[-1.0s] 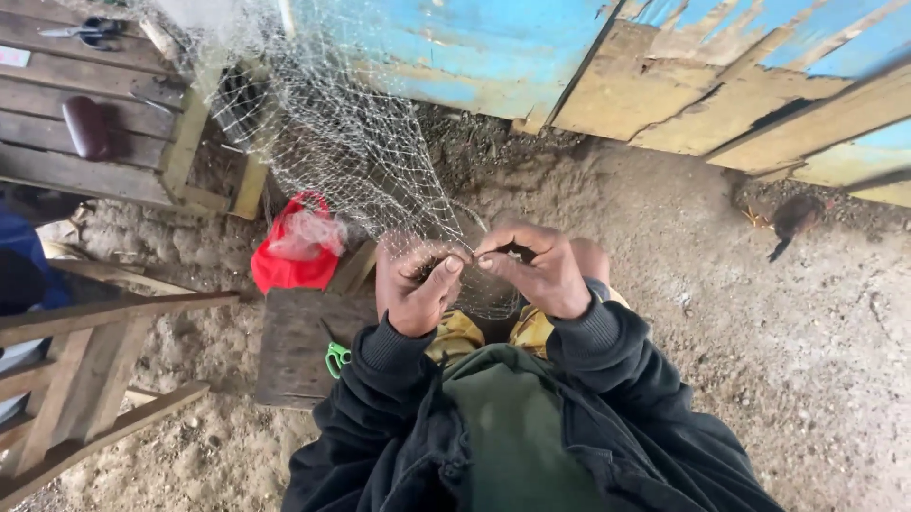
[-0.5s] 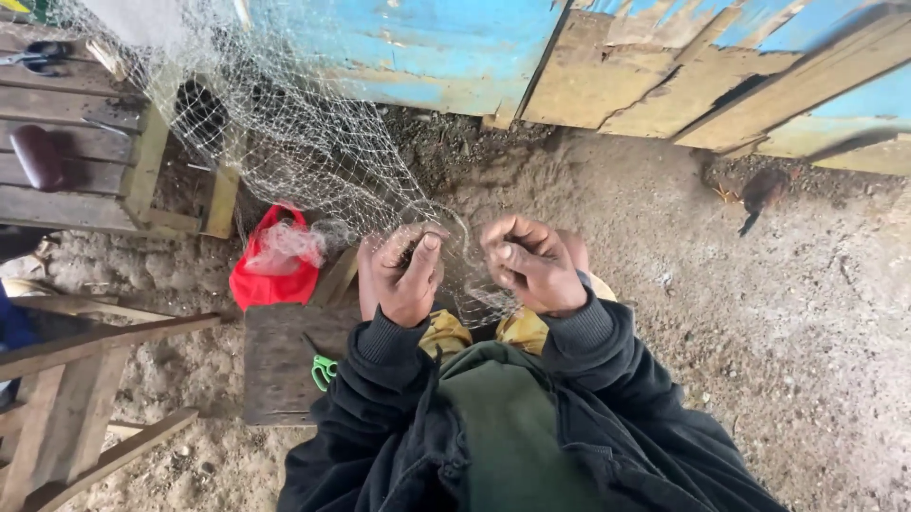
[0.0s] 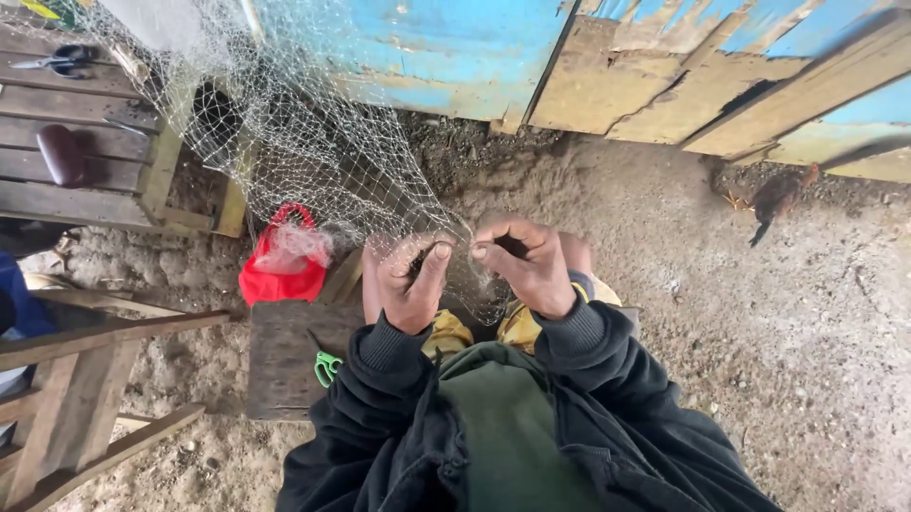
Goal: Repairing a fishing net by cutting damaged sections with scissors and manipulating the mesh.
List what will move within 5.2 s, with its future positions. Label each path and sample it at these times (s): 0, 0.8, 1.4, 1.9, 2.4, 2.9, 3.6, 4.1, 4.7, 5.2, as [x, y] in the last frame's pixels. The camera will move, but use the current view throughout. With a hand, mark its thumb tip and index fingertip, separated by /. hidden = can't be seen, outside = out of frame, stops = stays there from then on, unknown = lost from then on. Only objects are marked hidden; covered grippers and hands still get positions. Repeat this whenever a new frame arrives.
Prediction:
white fishing net: [313, 139] [341, 138] [344, 140] [346, 136] [348, 141] [352, 137] stops
left hand: [439, 251]/[449, 251] [513, 265]/[510, 257] [492, 258]/[495, 252] [486, 246]/[495, 250] [513, 273]/[507, 257] [497, 257]/[504, 258] [519, 265]/[518, 258] [515, 268]/[514, 262] [506, 258]/[506, 256] [506, 259]/[505, 257]
right hand: [474, 245]/[470, 239] [509, 263]/[512, 269] [504, 262]/[506, 266] [510, 264]/[512, 263] [513, 267]/[518, 260] [521, 257]/[522, 258] [519, 265]/[524, 262] [513, 265]/[520, 264] [506, 269]/[511, 269] [501, 266]/[512, 254]

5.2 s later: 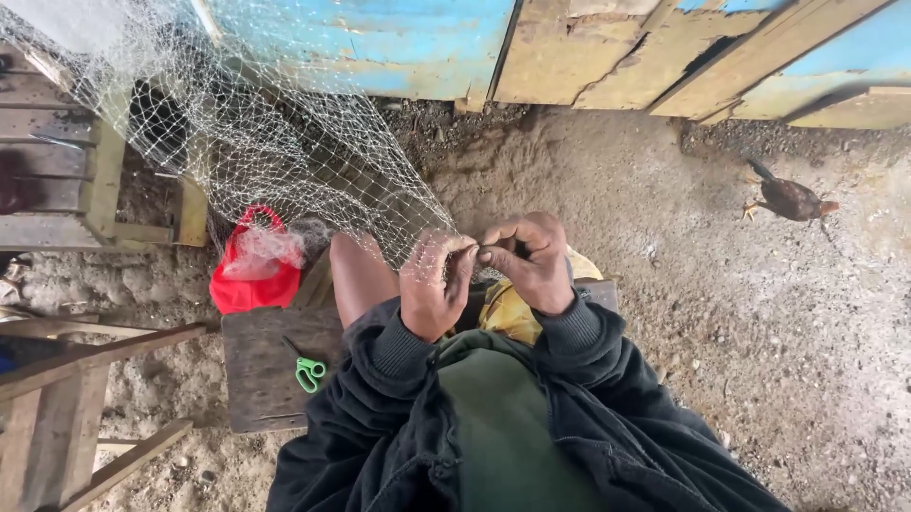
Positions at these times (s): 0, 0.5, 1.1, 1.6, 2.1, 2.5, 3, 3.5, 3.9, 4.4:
left hand: [470, 248]/[469, 247] [460, 248]/[464, 248] [458, 248]/[459, 246] [453, 256]/[453, 254] [474, 266]/[467, 234] [468, 259]/[470, 255] [434, 257]/[453, 226] [477, 253]/[477, 249] [462, 246]/[466, 250] [462, 251]/[461, 247]
right hand: [466, 256]/[476, 243] [516, 224]/[511, 233] [470, 261]/[472, 262] [491, 240]/[493, 240] [474, 252]/[477, 245] [479, 254]/[480, 249] [485, 244]/[487, 240] [484, 247]/[484, 247] [475, 252]/[472, 250] [457, 255]/[467, 256]

